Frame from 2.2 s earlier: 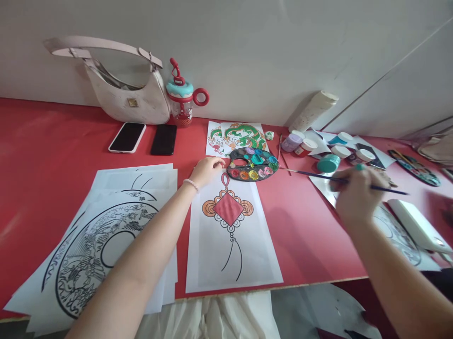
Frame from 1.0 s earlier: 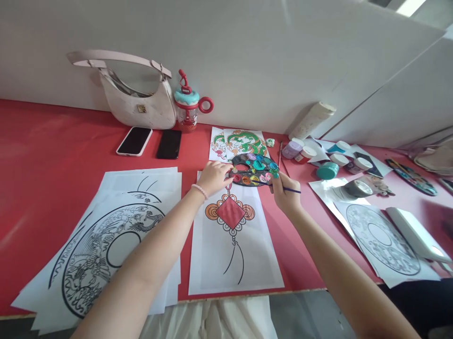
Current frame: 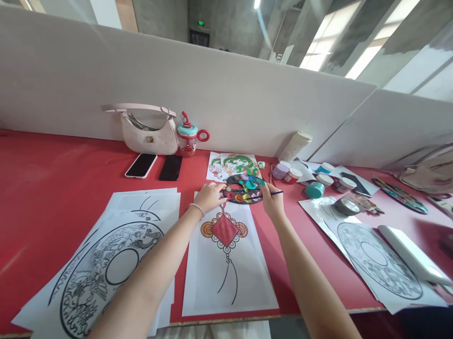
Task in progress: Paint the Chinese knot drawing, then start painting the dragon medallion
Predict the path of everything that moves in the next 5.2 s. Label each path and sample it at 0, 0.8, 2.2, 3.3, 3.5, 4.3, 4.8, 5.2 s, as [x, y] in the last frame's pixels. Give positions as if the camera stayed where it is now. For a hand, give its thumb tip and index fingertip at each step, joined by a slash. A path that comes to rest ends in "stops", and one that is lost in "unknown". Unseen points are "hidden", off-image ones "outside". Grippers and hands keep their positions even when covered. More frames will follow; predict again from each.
blue-handled paintbrush: [260, 195] [253, 180] [254, 181] [256, 181] stops
right hand: [261, 183]/[261, 196] [243, 181]/[249, 188] [244, 178]/[249, 186] stops

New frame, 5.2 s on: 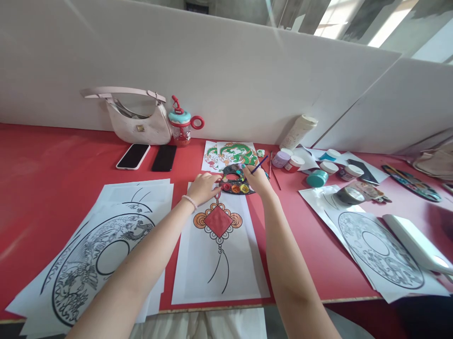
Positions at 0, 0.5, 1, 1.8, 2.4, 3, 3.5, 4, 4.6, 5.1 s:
blue-handled paintbrush: [254, 169] [254, 170] [255, 169] [274, 232] [269, 233] [269, 233] [268, 233] [269, 233] [270, 232] [273, 233]
left hand: [221, 188]/[221, 180] [221, 187]/[221, 180] [216, 181]/[219, 176] [209, 173]/[212, 173] stops
right hand: [243, 167]/[248, 177] [243, 168]/[246, 177] [243, 168]/[246, 178] [246, 216]/[260, 232] [242, 219]/[255, 233] [243, 219]/[257, 234] [242, 220]/[255, 235] [243, 219]/[257, 233] [245, 219]/[260, 233] [246, 218]/[259, 235]

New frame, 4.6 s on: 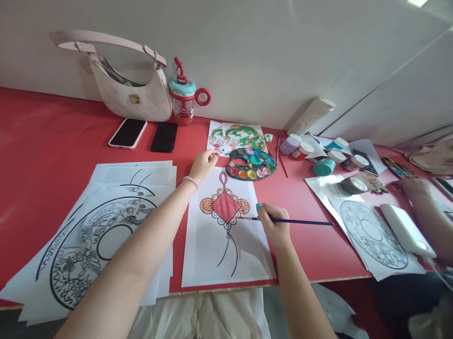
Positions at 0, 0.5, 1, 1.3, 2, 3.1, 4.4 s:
right hand: [258, 206]/[272, 221] [258, 205]/[270, 222] [259, 205]/[270, 222] [260, 203]/[271, 220] [259, 203]/[269, 221] [259, 204]/[269, 223] [253, 209]/[264, 226]

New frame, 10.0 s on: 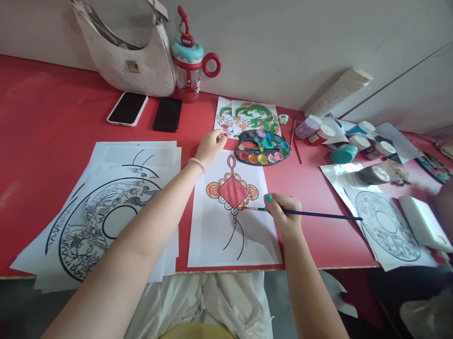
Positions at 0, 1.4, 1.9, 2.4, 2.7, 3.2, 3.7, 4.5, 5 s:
right hand: [266, 195]/[277, 215] [261, 198]/[272, 217] [260, 200]/[270, 218] [260, 199]/[271, 217] [260, 199]/[272, 217] [261, 200]/[271, 218] [259, 203]/[272, 220] [260, 201]/[272, 220] [262, 200]/[272, 219]

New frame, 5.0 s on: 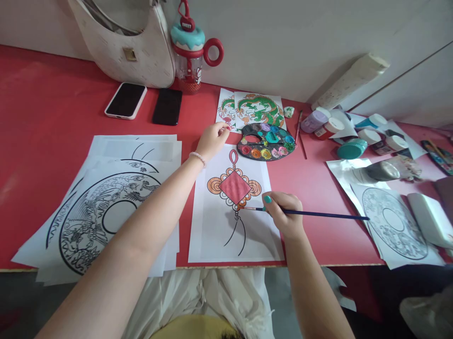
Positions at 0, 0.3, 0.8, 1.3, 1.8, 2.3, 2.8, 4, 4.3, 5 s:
right hand: [265, 196]/[275, 216] [262, 197]/[272, 215] [259, 199]/[270, 216] [258, 200]/[270, 216] [258, 200]/[269, 215] [258, 200]/[270, 217] [263, 199]/[275, 217] [259, 198]/[269, 214] [259, 198]/[268, 215] [259, 197]/[265, 214]

